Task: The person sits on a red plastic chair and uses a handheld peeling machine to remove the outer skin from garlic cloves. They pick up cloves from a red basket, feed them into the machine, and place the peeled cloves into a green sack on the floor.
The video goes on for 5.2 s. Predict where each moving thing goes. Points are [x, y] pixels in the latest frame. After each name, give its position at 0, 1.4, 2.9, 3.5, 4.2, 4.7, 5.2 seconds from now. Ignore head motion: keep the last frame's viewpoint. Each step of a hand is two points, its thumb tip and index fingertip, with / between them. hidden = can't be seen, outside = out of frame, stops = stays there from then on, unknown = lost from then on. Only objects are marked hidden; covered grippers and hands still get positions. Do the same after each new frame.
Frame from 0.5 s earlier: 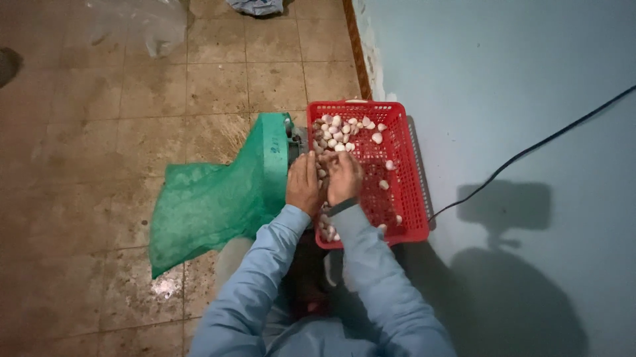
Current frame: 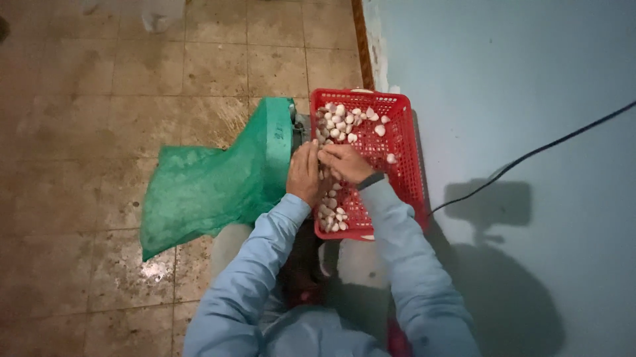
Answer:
handful of garlic cloves: [332, 215] [334, 219] [348, 197] [336, 150] [336, 149] [336, 145] hidden
left hand: [329, 162]/[316, 140] [316, 150]/[326, 139] [316, 157]/[319, 137] [314, 152]/[318, 131] [314, 153]/[316, 130] [310, 150]/[315, 129] [312, 168]/[306, 132]
right hand: [319, 152]/[324, 163] [328, 219]/[338, 214] [337, 204]/[333, 194] [332, 136]/[340, 129] [338, 131]/[340, 132] [344, 135]/[341, 130] [361, 119]/[359, 113]

